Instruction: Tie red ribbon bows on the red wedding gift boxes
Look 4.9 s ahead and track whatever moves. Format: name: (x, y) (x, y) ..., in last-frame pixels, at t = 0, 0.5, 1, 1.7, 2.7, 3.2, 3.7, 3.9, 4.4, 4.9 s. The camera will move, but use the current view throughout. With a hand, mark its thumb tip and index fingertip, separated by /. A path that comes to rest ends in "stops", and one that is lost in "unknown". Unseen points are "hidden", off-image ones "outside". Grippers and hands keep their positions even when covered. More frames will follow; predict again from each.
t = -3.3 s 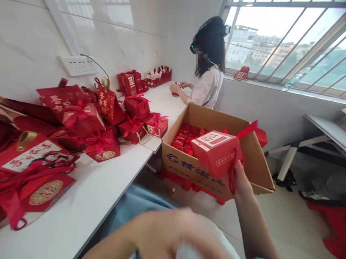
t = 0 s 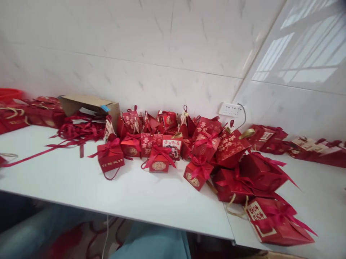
red gift box with gold emblem and cord handles: (111, 158) (111, 158) (102, 160) (143, 194) (143, 194) (143, 194) (149, 193) stops
red satin ribbon: (110, 147) (110, 147) (107, 153) (157, 181) (147, 178) (146, 185) (156, 185) (154, 186) stops
left hand: outside (105, 158)/(86, 144) (105, 170)/(90, 150) (134, 192)/(131, 202) (129, 133)/(135, 140) (112, 131)/(114, 140) (145, 186)/(147, 181) (143, 183)/(149, 173) (143, 206)/(152, 174) (140, 197)/(145, 170)

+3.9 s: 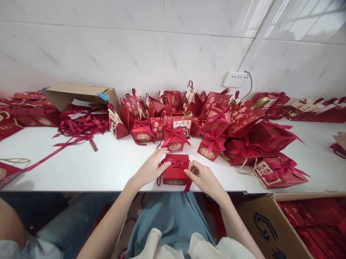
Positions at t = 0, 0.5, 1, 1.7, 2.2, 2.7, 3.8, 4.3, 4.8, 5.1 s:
left hand: (169, 163)/(170, 154) (172, 181)/(172, 154) (170, 175)/(165, 152) (165, 165)/(155, 173) (165, 166)/(157, 175) (162, 166)/(156, 173) (163, 167)/(158, 174) (166, 167)/(160, 174) (160, 162)/(156, 173) (163, 165)/(155, 172)
right hand: (186, 169)/(190, 174) (184, 172)/(189, 174) (186, 168)/(192, 174) (189, 169)/(192, 178) (193, 164)/(196, 176) (195, 161)/(202, 174) (190, 166)/(195, 178) (183, 167)/(189, 178) (191, 165)/(193, 176) (189, 163)/(193, 171)

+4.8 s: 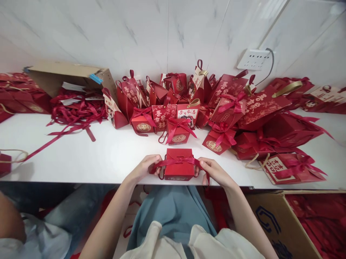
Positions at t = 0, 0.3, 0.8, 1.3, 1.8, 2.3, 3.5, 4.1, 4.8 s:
left hand: (162, 157)/(157, 168) (166, 160)/(157, 167) (167, 161)/(160, 168) (168, 161)/(161, 169) (167, 160)/(159, 168) (166, 161)/(159, 166) (166, 161)/(155, 166) (167, 161)/(155, 166) (170, 158)/(162, 163)
right hand: (197, 161)/(198, 171) (195, 158)/(199, 167) (192, 161)/(195, 168) (191, 161)/(195, 168) (191, 161)/(194, 167) (192, 161)/(195, 166) (192, 161)/(196, 166) (192, 161)/(196, 166) (191, 160)/(192, 163)

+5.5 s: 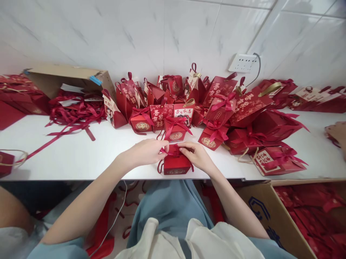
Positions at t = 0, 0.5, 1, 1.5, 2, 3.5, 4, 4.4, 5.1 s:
red satin ribbon: (174, 150) (173, 148) (176, 147) (176, 151) (176, 151) (178, 151) (178, 152) (179, 153) (180, 154)
left hand: (165, 153)/(166, 155) (172, 147)/(172, 151) (176, 144)/(177, 148) (176, 144)/(174, 145) (175, 155)/(175, 157) (176, 149)/(177, 157) (170, 147)/(172, 153) (171, 156)/(172, 158) (172, 158)/(173, 160)
right hand: (180, 148)/(174, 148) (178, 150)/(174, 148) (179, 151)/(176, 152) (177, 151)/(185, 149) (179, 151)/(185, 152) (182, 154)/(179, 155) (188, 153)/(186, 154) (189, 157)/(187, 158) (191, 159)/(191, 159)

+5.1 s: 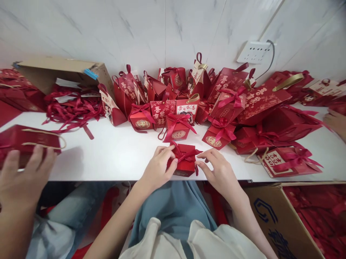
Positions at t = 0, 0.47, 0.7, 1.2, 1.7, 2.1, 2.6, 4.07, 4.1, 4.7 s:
left hand: (174, 160)/(176, 162) (176, 156)/(174, 159) (175, 156)/(172, 162) (175, 155)/(172, 159) (173, 154)/(168, 162) (170, 155)/(165, 163) (172, 156)/(168, 162) (173, 162)/(186, 160) (173, 162)/(186, 159) (173, 159)/(182, 153)
right hand: (195, 161)/(195, 161) (186, 161)/(190, 162) (188, 160)/(192, 163) (189, 160)/(196, 163) (189, 156)/(195, 163) (192, 157)/(197, 164) (176, 147)/(181, 151) (182, 139)/(184, 139) (182, 139)/(184, 139) (194, 157)/(200, 168)

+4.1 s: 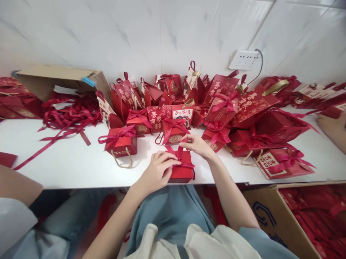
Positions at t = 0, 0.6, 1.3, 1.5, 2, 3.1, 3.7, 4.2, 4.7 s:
left hand: (170, 167)/(183, 164) (170, 163)/(179, 157) (169, 161)/(161, 170) (169, 162)/(160, 169) (168, 161)/(161, 169) (170, 165)/(183, 162) (169, 165)/(183, 161) stops
right hand: (179, 143)/(181, 143) (190, 161)/(197, 172) (188, 160)/(196, 170) (190, 160)/(196, 169) (192, 161)/(198, 168) (170, 150)/(172, 147) (169, 147)/(171, 146) (189, 148)/(192, 153) (192, 144)/(195, 148)

